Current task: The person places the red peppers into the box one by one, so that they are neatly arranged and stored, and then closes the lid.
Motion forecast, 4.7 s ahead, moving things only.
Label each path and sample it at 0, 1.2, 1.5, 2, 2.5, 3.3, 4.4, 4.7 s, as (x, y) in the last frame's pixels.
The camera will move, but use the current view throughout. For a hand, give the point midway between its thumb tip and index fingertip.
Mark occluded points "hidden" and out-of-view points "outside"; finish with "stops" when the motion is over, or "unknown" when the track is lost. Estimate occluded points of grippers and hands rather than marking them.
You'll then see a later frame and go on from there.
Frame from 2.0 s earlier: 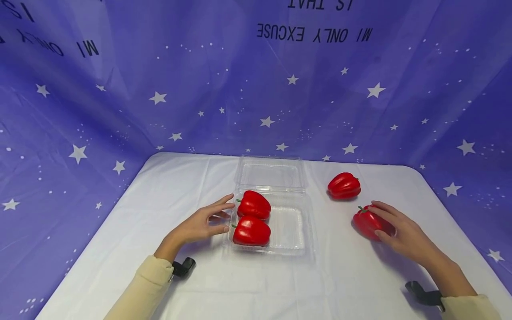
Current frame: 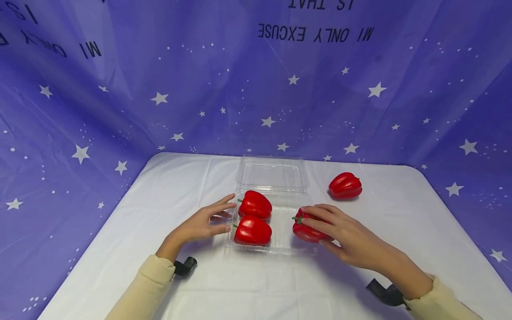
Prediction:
red bell pepper: (310, 226) (295, 210) (292, 207) stops
right hand: (311, 235) (294, 219) (289, 217) (286, 215) (285, 217) (286, 216) (340, 196) (369, 192)

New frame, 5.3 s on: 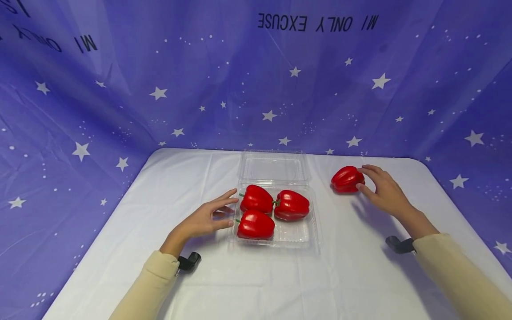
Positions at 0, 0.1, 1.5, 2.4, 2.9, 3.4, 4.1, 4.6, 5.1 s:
red bell pepper: (347, 180) (348, 180) (349, 185) (348, 207) (347, 207) (348, 208) (348, 208) (351, 209) (347, 224)
right hand: (360, 178) (357, 174) (353, 177) (346, 204) (344, 207) (346, 208) (344, 207) (348, 210) (347, 230)

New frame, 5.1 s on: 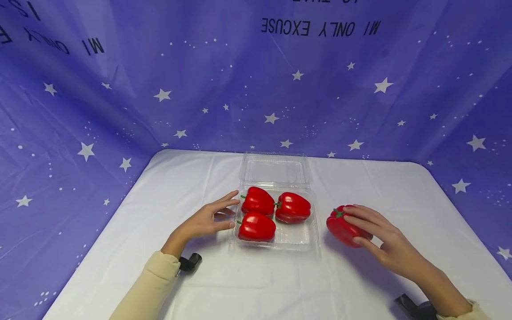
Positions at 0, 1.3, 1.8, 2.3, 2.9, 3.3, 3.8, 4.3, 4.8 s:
red bell pepper: (348, 226) (291, 228) stops
right hand: (347, 232) (289, 235) (292, 235) (293, 239) (291, 243) (289, 241) (289, 239) (290, 238) (296, 236)

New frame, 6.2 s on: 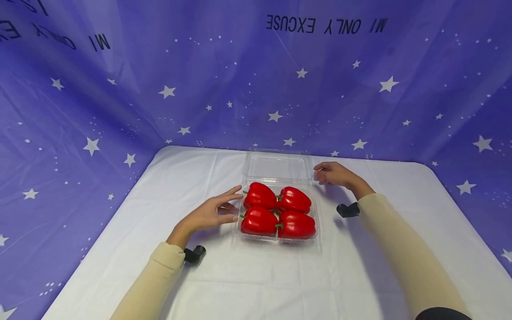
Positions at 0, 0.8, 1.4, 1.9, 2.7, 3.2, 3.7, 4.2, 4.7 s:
clear plastic clamshell box: (278, 199) (278, 198) (277, 198) (278, 194) (278, 184) stops
left hand: (239, 206) (240, 203) (239, 202) (239, 203) (239, 207) (237, 194) (228, 157) (235, 143) (241, 141)
right hand: (314, 172) (310, 167) (308, 166) (312, 158) (313, 145) stops

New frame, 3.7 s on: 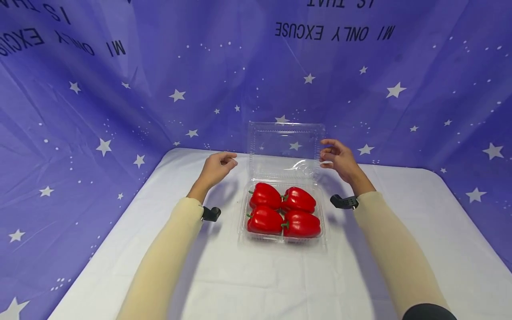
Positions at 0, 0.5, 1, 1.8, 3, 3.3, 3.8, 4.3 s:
clear plastic clamshell box: (284, 187) (284, 186) (285, 185) (285, 182) (287, 192) (287, 196) stops
left hand: (235, 160) (242, 146) (248, 144) (248, 142) (244, 155) (243, 161) (243, 169) (242, 175)
right hand: (319, 149) (319, 148) (322, 148) (322, 146) (334, 156) (333, 165) (333, 175) (332, 180)

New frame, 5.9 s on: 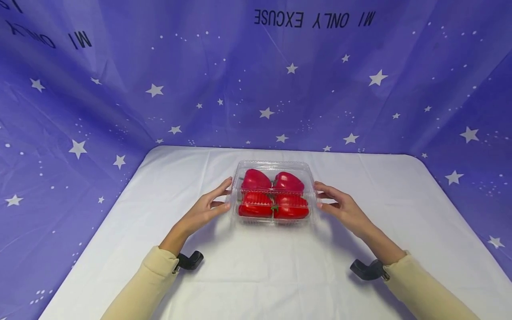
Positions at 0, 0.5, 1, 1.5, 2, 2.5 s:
left hand: (230, 193) (230, 201) (232, 207) (231, 201) stops
right hand: (314, 196) (313, 201) (312, 207) stops

